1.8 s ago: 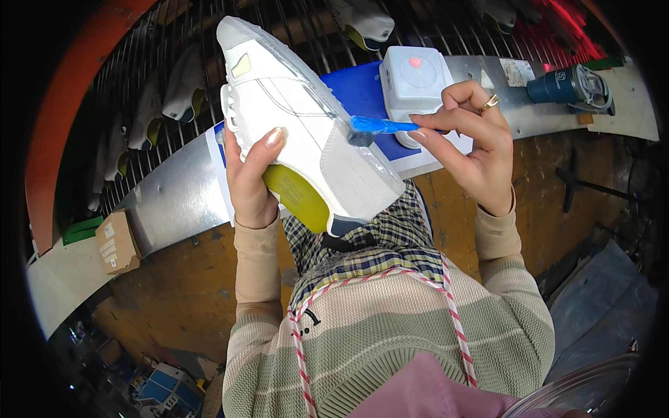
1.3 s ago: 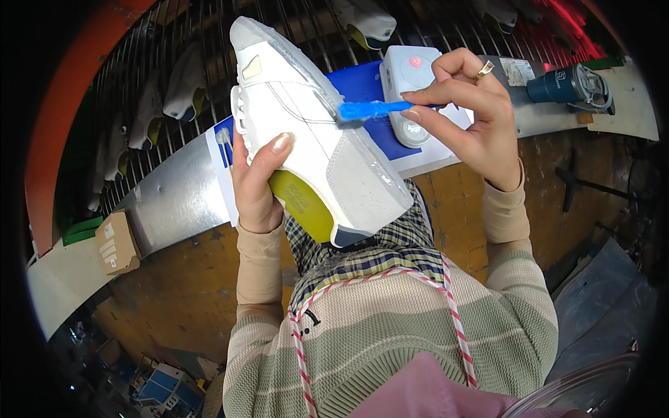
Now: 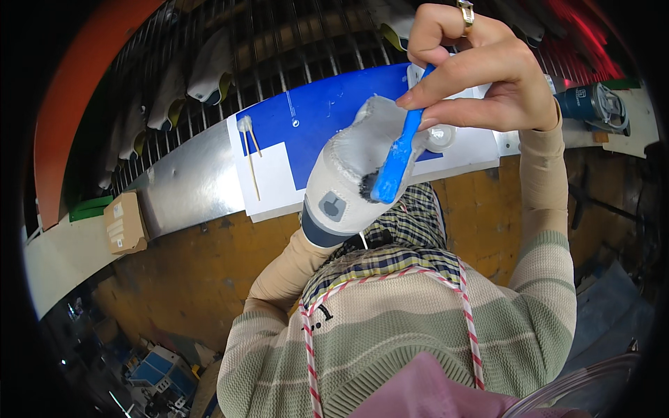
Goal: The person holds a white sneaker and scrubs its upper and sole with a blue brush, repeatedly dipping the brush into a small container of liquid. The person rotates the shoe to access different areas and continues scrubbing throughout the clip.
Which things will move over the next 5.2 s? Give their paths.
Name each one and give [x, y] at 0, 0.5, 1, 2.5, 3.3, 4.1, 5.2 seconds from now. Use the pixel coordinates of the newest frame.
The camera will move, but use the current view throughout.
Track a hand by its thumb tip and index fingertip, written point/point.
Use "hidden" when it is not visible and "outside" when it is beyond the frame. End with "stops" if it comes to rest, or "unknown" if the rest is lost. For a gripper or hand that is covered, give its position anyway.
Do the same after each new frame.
white sneaker on a green last: [355, 167] [375, 191] [347, 160] [301, 117] [284, 124] [309, 72] [278, 5]
blue brush: [403, 144] [360, 169] [388, 151] [411, 160] [393, 112] [424, 53] [419, 63]
left hand: [344, 144]/[393, 135] [370, 170]/[425, 187] [315, 143]/[379, 133] [273, 115]/[290, 83] [286, 136]/[258, 82] [281, 73]/[317, 55] outside
right hand: [427, 132]/[417, 100] [380, 144]/[361, 124] [417, 155]/[403, 118] [414, 163]/[416, 144] [417, 126]/[422, 103] [428, 61]/[433, 63] [426, 69]/[431, 72]

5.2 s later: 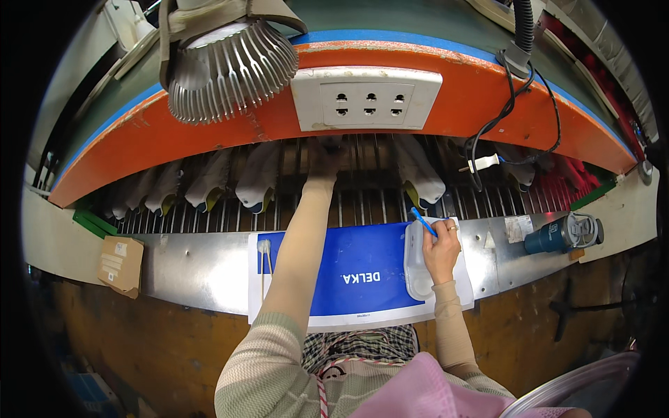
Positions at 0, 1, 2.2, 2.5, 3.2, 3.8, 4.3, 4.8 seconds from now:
white sneaker on a green last: [329, 148] [344, 132] stops
white sneaker on a green last: [258, 178] [239, 207] [306, 278] [279, 266] [342, 292] [353, 274] [352, 279] [355, 281]
blue brush: [424, 223] [417, 226] [437, 286] [439, 289] [435, 281] [419, 232] [432, 221] [422, 235]
left hand: [320, 133]/[320, 121] [214, 208]/[242, 184] [265, 302]/[290, 266] [281, 292]/[276, 249] [330, 258]/[331, 235] [353, 289]/[366, 293] [351, 295]/[365, 304] [354, 295]/[362, 300]
right hand: [429, 228]/[433, 230] [420, 228]/[426, 216] [441, 295]/[445, 286] [443, 296]/[445, 292] [440, 287]/[435, 285] [426, 249]/[432, 238] [441, 232]/[449, 218] [426, 251]/[431, 234]

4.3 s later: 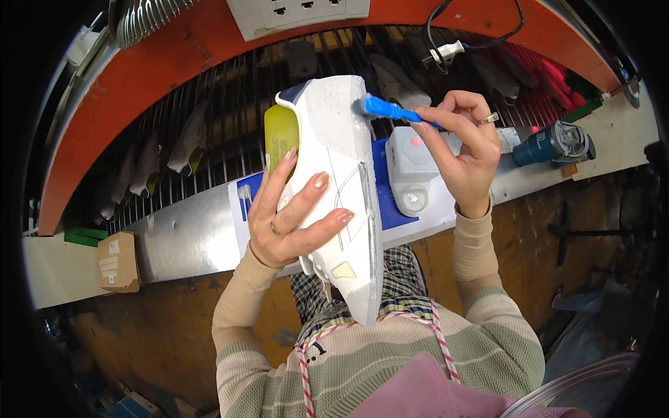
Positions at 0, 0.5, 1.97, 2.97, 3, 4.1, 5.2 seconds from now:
white sneaker on a green last: [334, 193] [337, 193] [334, 182] [325, 173] [324, 174] [322, 174] [320, 168]
blue brush: [402, 114] [396, 132] [401, 165] [397, 166] [396, 167] [397, 201] [420, 208]
left hand: [336, 211]/[348, 212] [338, 208]/[343, 206] [338, 196]/[341, 188] [330, 184]/[331, 172] [329, 184]/[331, 171] [320, 174]/[318, 153] [316, 168]/[309, 137]
right hand: [415, 125]/[419, 107] [404, 148]/[405, 129] [413, 171]/[417, 153] [410, 180]/[411, 161] [411, 181]/[412, 163] [412, 205]/[412, 186] [432, 214]/[433, 213]

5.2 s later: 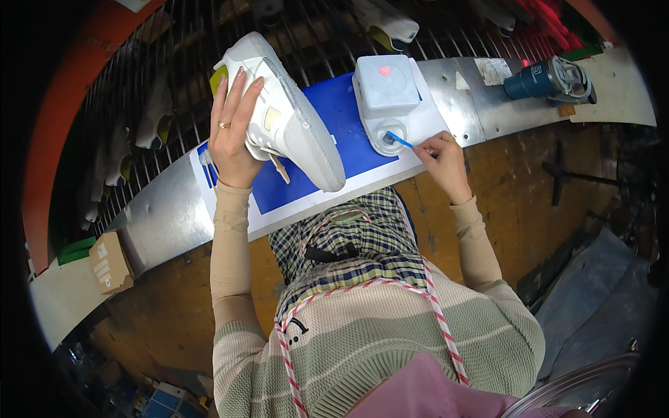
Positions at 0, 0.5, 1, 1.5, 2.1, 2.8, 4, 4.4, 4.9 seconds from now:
white sneaker on a green last: [280, 112] [276, 100] [275, 109] [274, 114] [268, 119] [299, 160] [302, 158] [306, 171] [286, 151]
blue brush: [405, 143] [371, 143] [353, 116] [356, 106] [361, 151] [364, 154] [368, 142] [360, 162] [425, 135]
left hand: [277, 113]/[261, 80] [276, 97]/[264, 61] [263, 105]/[258, 72] [263, 111]/[263, 76] [257, 117]/[247, 71] [281, 192]/[285, 136] [280, 193]/[285, 137] [286, 214]/[294, 170] [287, 188]/[263, 139]
right hand: [418, 150]/[420, 149] [384, 159]/[385, 143] [373, 134]/[375, 115] [376, 122]/[377, 101] [383, 152]/[379, 132] [383, 150]/[375, 124] [386, 144]/[383, 117] [380, 157]/[369, 133] [434, 141]/[438, 136]

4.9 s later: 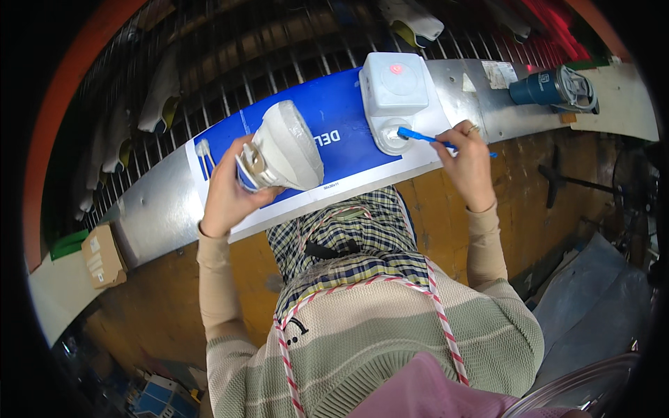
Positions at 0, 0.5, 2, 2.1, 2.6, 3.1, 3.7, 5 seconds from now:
white sneaker on a green last: [282, 148] [275, 106] [300, 156] [300, 154] [305, 138] [305, 143] [296, 149] [287, 155]
blue brush: [426, 138] [409, 140] [368, 75] [373, 93] [352, 72] [363, 81] [374, 112] [357, 95]
left hand: [282, 188]/[259, 134] [277, 150]/[239, 102] [293, 212]/[267, 140] [291, 209]/[266, 139] [271, 161]/[264, 115] [285, 170]/[262, 122] [269, 173]/[255, 127] [247, 170]/[248, 129]
right hand: [436, 144]/[440, 139] [420, 149]/[422, 148] [394, 82]/[397, 60] [397, 96]/[398, 75] [363, 101]/[363, 91] [377, 104]/[389, 84] [397, 118]/[400, 95] [388, 102]/[388, 79]

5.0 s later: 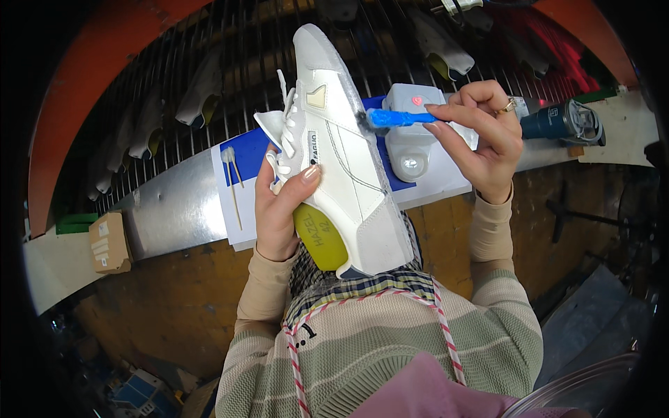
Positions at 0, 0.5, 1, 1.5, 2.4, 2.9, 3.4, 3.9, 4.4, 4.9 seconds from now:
white sneaker on a green last: [337, 162] [332, 158] [330, 161] [317, 158] [314, 172] [314, 182] [318, 189] [306, 188] [307, 203] [317, 220]
blue brush: [406, 118] [397, 146] [396, 127] [425, 177] [376, 141] [389, 176] [365, 145] [367, 171] [344, 179] [271, 198]
left hand: [303, 168]/[300, 135] [292, 158]/[295, 129] [287, 163]/[294, 133] [269, 149]/[285, 127] [271, 158]/[283, 138] [266, 155]/[293, 136] [270, 160]/[307, 150] [261, 161]/[296, 148] [282, 197]/[322, 184] [312, 224]/[352, 232]
right hand: [429, 126]/[432, 108] [410, 166]/[416, 147] [412, 139]/[419, 118] [433, 194]/[436, 176] [398, 154]/[401, 135] [405, 178]/[407, 155] [388, 153]/[390, 132] [385, 166]/[382, 143] [374, 172]/[353, 136] [292, 170]/[269, 153]

